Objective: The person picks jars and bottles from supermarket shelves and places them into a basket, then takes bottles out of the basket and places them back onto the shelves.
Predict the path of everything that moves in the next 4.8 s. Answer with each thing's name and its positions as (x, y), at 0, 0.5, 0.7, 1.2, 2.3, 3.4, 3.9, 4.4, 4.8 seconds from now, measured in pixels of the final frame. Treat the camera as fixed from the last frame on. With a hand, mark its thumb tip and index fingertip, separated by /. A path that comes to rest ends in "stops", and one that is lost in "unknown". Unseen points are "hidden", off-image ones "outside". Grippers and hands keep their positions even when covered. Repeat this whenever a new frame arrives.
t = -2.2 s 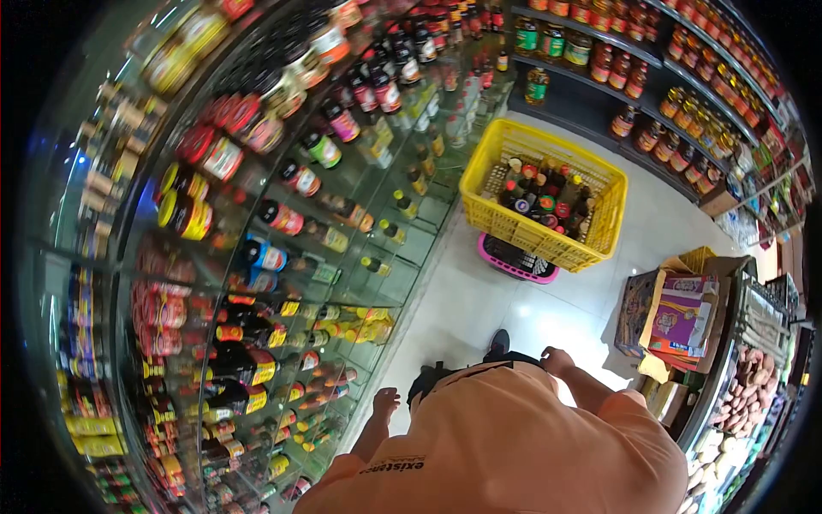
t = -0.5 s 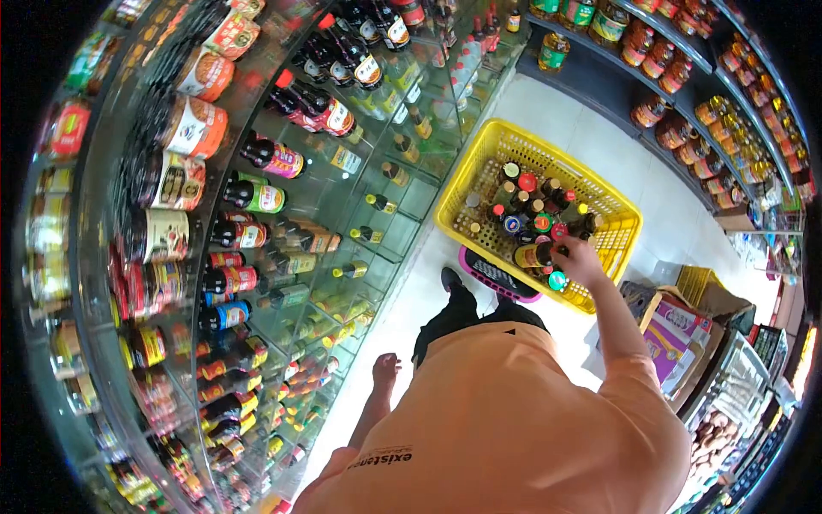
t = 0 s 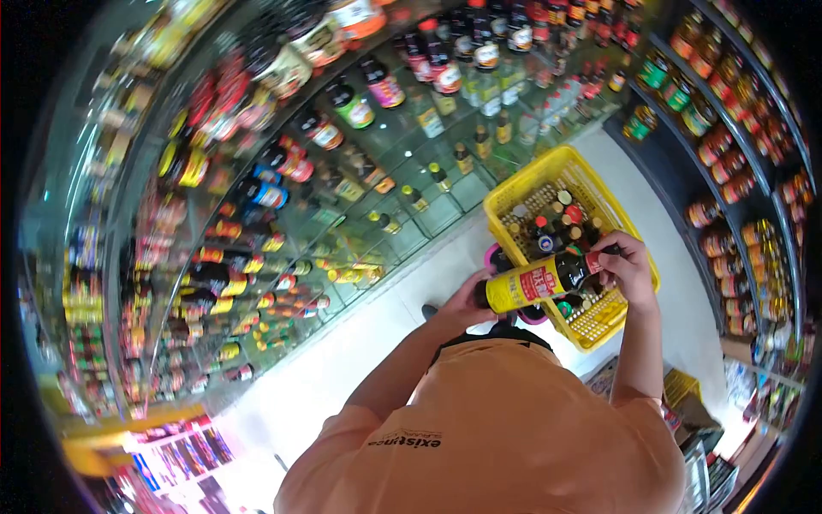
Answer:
dark soy sauce bottle with yellow and red label: (542, 279) (359, 359) (306, 394) (266, 437) (215, 412) (201, 368) hidden hidden hidden
left hand: (490, 310)/(489, 273) (356, 399)/(354, 381) (317, 429)/(316, 415) (293, 459)/(288, 449) (215, 414)/(214, 415) (201, 363)/(200, 362) (211, 361)/(208, 359) (279, 429)/(282, 427) (283, 383)/(286, 383)
right hand: (597, 261)/(593, 253) (373, 329)/(369, 311) (309, 389)/(303, 367) (259, 440)/(249, 425) (200, 383)/(192, 377) (207, 372)/(202, 359) (208, 370)/(202, 358) (226, 386)/(225, 377) (434, 408)/(439, 406)

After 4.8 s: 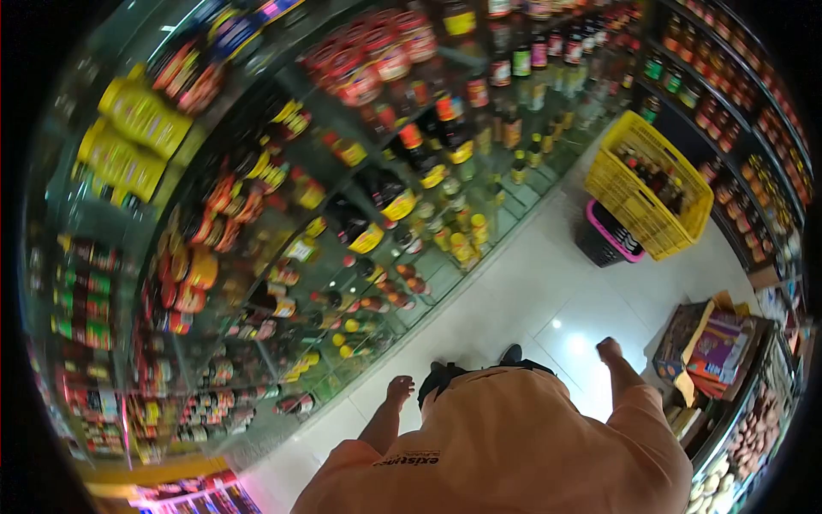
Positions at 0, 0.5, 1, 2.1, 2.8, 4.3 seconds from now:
dark bottle with pale green label: hidden hidden hidden (644, 165) (682, 131) (549, 162)
left hand: (409, 378)/(412, 378) (475, 312)/(473, 315) (514, 235)/(513, 239) (571, 265)/(564, 269) (583, 211)/(578, 211) (554, 290)/(539, 291)
right hand: (595, 349)/(597, 347) (575, 383)/(576, 385) (641, 253)/(639, 254) (646, 168)/(653, 165) (694, 132)/(692, 130) (552, 166)/(551, 152)

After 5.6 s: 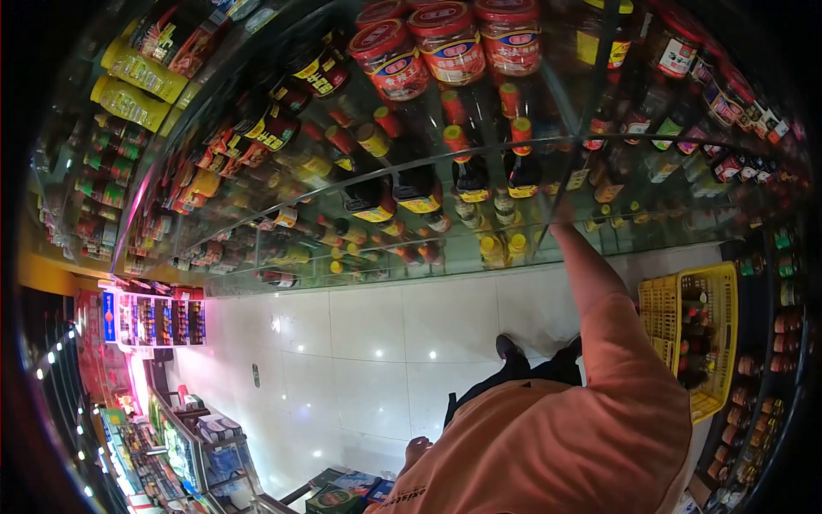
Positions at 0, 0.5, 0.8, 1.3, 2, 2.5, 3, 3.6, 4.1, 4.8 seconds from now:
dark square bottle with gold label: hidden hidden hidden (701, 327) (708, 329) (745, 339) (695, 310) (616, 284) (610, 237) (589, 202)
left hand: (428, 440)/(427, 438) (438, 431)/(435, 428) (447, 414)/(451, 414) (529, 365)/(524, 362) (562, 362)/(558, 356) (692, 334)/(691, 313) (684, 343)/(680, 322) (600, 309)/(593, 282) (507, 308)/(499, 296) (452, 326)/(450, 324)
right hand: (541, 191)/(550, 188) (548, 198)/(557, 182) (595, 290)/(594, 277) (708, 328)/(716, 325) (719, 334)/(722, 335) (773, 346)/(773, 338) (747, 276)/(739, 267) (668, 270)/(664, 255) (618, 244)/(631, 233) (589, 189)/(600, 184)

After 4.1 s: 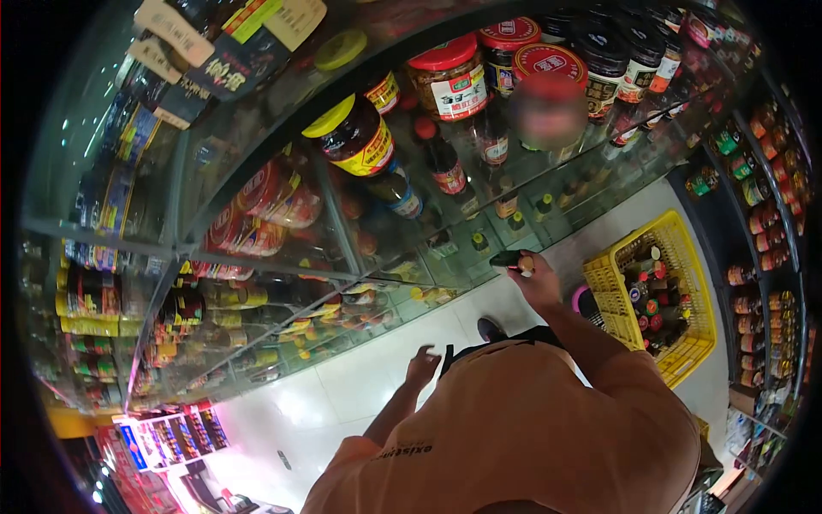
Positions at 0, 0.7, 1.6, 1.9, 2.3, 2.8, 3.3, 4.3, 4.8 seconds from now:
dark square bottle with gold label: (511, 261) (485, 230) (474, 214) stops
dark vinegar bottle with red cap and red label: hidden hidden hidden (640, 280) (627, 279) (665, 273) (671, 305) (540, 358) (561, 331)
clear yellow bottle with yellow cap: (621, 281) (621, 281) (621, 281) (621, 281) (621, 281) (621, 281) (621, 281) (615, 281) (685, 267)
left hand: (440, 357)/(431, 347) (404, 383)/(404, 380) (436, 381)/(432, 379) (463, 368)/(462, 365) (490, 409)/(485, 402) (518, 389)/(513, 383) (670, 302)/(670, 296) (547, 365)/(574, 354) (569, 344)/(595, 333)
right hand: (512, 274)/(524, 257) (472, 227)/(483, 215) (571, 288)/(570, 277) (648, 279)/(654, 273) (634, 276)/(642, 272) (688, 278)/(690, 269) (722, 286)/(720, 275) (613, 277)/(615, 276) (708, 261)/(704, 257)

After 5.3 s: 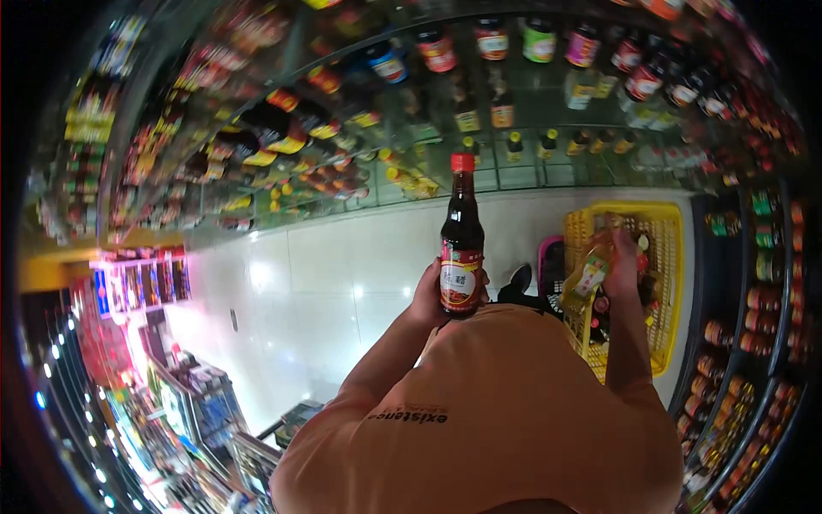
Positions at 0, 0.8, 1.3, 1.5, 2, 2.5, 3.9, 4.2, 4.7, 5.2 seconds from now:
dark vinegar bottle with red cap and red label: (461, 240) (264, 301) (234, 288) (225, 281) (207, 264) (188, 258) (224, 239) (275, 258) (360, 310) (458, 255)
clear yellow bottle with yellow cap: (592, 270) (394, 282) (321, 242) (274, 218) (208, 190) (209, 149) (226, 142) (226, 142) (226, 142) hidden
left hand: (433, 257)/(476, 259) (257, 323)/(271, 300) (225, 300)/(242, 280) (217, 292)/(233, 274) (199, 273)/(213, 258) (181, 268)/(193, 256) (207, 240)/(226, 243) (252, 250)/(274, 263) (341, 321)/(345, 299) (391, 233)/(399, 222)
right hand: (620, 230)/(605, 229) (369, 255)/(376, 257) (293, 221)/(299, 217) (254, 222)/(255, 216) (189, 202)/(188, 194) (191, 163)/(189, 155) (221, 239)/(222, 232) (260, 273)/(264, 260) (328, 330)/(360, 313) (436, 257)/(470, 253)

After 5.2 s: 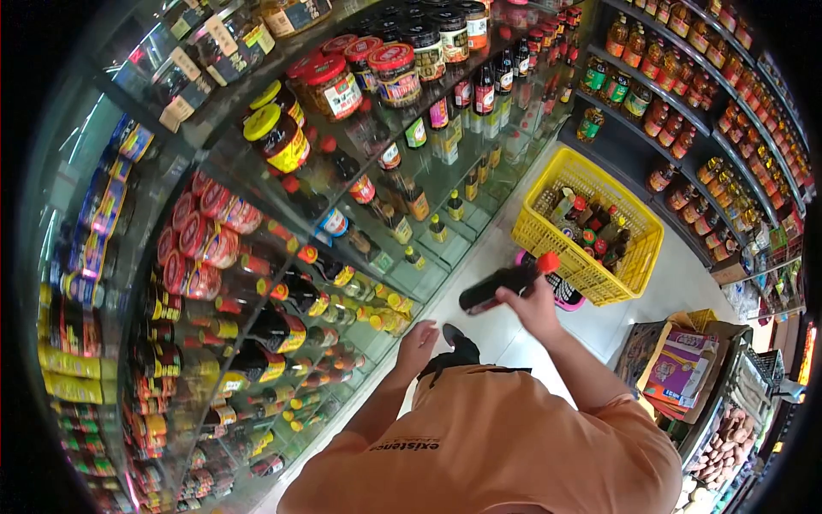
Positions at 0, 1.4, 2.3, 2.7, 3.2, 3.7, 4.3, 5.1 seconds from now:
dark vinegar bottle with red cap and red label: (506, 284) hidden (401, 152) stops
amber cooking wine bottle with tan label: hidden hidden (603, 193) (598, 199) (621, 181) (610, 198) (547, 267) (653, 310)
left hand: (438, 335)/(435, 324) (404, 337)/(401, 339) (479, 316)/(472, 320) (479, 358)/(475, 365) (501, 293)/(497, 294) (564, 212)/(576, 216) (511, 312)/(522, 304) (629, 338)/(626, 322)
right hand: (500, 292)/(513, 272) (392, 156)/(412, 139) (601, 198)/(609, 189) (600, 198)/(602, 195) (637, 178)/(636, 177) (639, 173)/(636, 165) (569, 233)/(548, 212) (659, 321)/(649, 310)

